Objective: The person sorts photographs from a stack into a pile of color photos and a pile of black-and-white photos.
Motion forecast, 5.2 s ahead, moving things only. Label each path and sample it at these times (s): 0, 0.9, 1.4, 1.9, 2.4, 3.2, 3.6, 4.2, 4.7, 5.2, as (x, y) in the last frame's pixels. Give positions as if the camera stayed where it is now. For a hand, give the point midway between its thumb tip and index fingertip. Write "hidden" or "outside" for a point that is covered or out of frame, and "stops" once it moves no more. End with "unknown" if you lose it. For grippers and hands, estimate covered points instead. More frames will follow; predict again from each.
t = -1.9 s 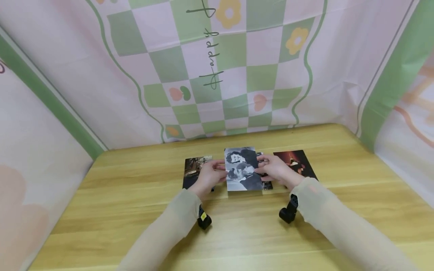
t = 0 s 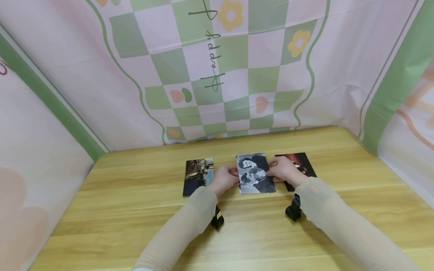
left hand: (248, 173) (246, 172) (238, 172) (222, 175) (205, 174) (193, 178) stops
right hand: (275, 170) (274, 165) (259, 167) (247, 172) (237, 170) (228, 175) (226, 175) stops

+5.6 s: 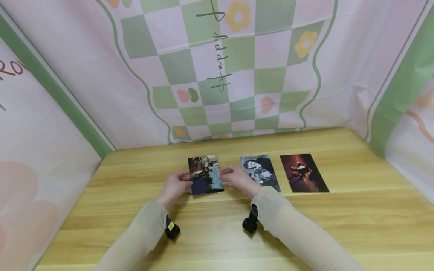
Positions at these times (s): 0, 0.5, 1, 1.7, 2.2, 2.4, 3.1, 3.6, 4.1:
color photo of a brown and teal scene: (205, 175) (206, 175) (212, 175) (239, 174) (265, 166) (277, 165) (301, 167) (303, 170) (304, 172)
left hand: (200, 178) (200, 178) (206, 178) (233, 177) (257, 170) (269, 168) (294, 170) (297, 173) (296, 173)
right hand: (228, 173) (230, 171) (235, 171) (263, 168) (288, 162) (299, 161) (323, 165) (326, 168) (327, 168)

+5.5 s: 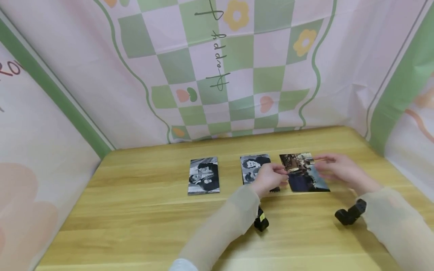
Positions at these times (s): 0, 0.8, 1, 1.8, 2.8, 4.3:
left hand: (296, 172) (277, 171) (265, 171) (221, 169) (197, 176) (197, 177)
right hand: (321, 163) (300, 164) (291, 165) (258, 162) (237, 170) (229, 174)

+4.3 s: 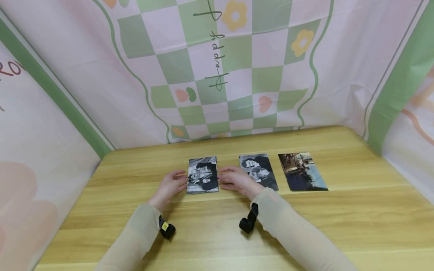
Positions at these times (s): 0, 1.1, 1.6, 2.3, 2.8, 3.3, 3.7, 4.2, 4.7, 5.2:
black-and-white photo with striped light: (203, 175) (205, 177) (205, 177) (211, 179) (219, 176) (236, 178) (250, 173) (258, 173) stops
left hand: (196, 176) (197, 176) (198, 175) (203, 177) (212, 174) (228, 175) (243, 173) (252, 173) stops
right hand: (228, 174) (231, 168) (230, 168) (230, 171) (242, 170) (259, 172) (273, 169) (280, 169) stops

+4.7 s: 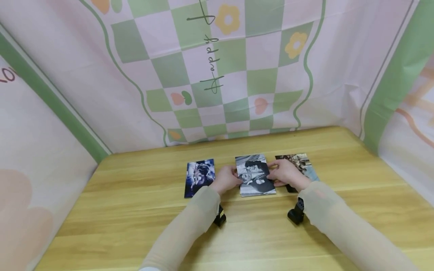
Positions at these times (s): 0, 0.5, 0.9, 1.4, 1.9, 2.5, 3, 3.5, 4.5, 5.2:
left hand: (251, 176) (250, 175) (249, 175) (249, 174) (250, 173) (229, 171) (204, 166) (195, 172) (193, 178) (195, 178)
right hand: (276, 172) (276, 172) (276, 173) (276, 171) (274, 168) (267, 166) (253, 163) (241, 168) (229, 176) (225, 178)

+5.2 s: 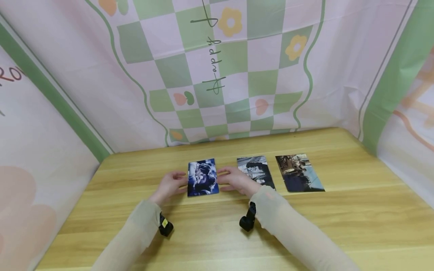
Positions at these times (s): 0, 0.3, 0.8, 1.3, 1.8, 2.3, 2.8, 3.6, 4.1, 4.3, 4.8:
blue and purple color photo: (203, 177) (202, 177) (200, 177) (199, 178) (202, 176) (209, 177) (225, 174) (264, 165) (288, 165) (293, 167) (300, 169)
left hand: (196, 177) (195, 178) (194, 178) (194, 180) (197, 180) (203, 180) (219, 178) (257, 168) (281, 167) (285, 171) (290, 174)
right hand: (226, 177) (225, 177) (224, 174) (223, 176) (225, 175) (233, 175) (249, 171) (288, 163) (309, 166) (313, 168) (324, 168)

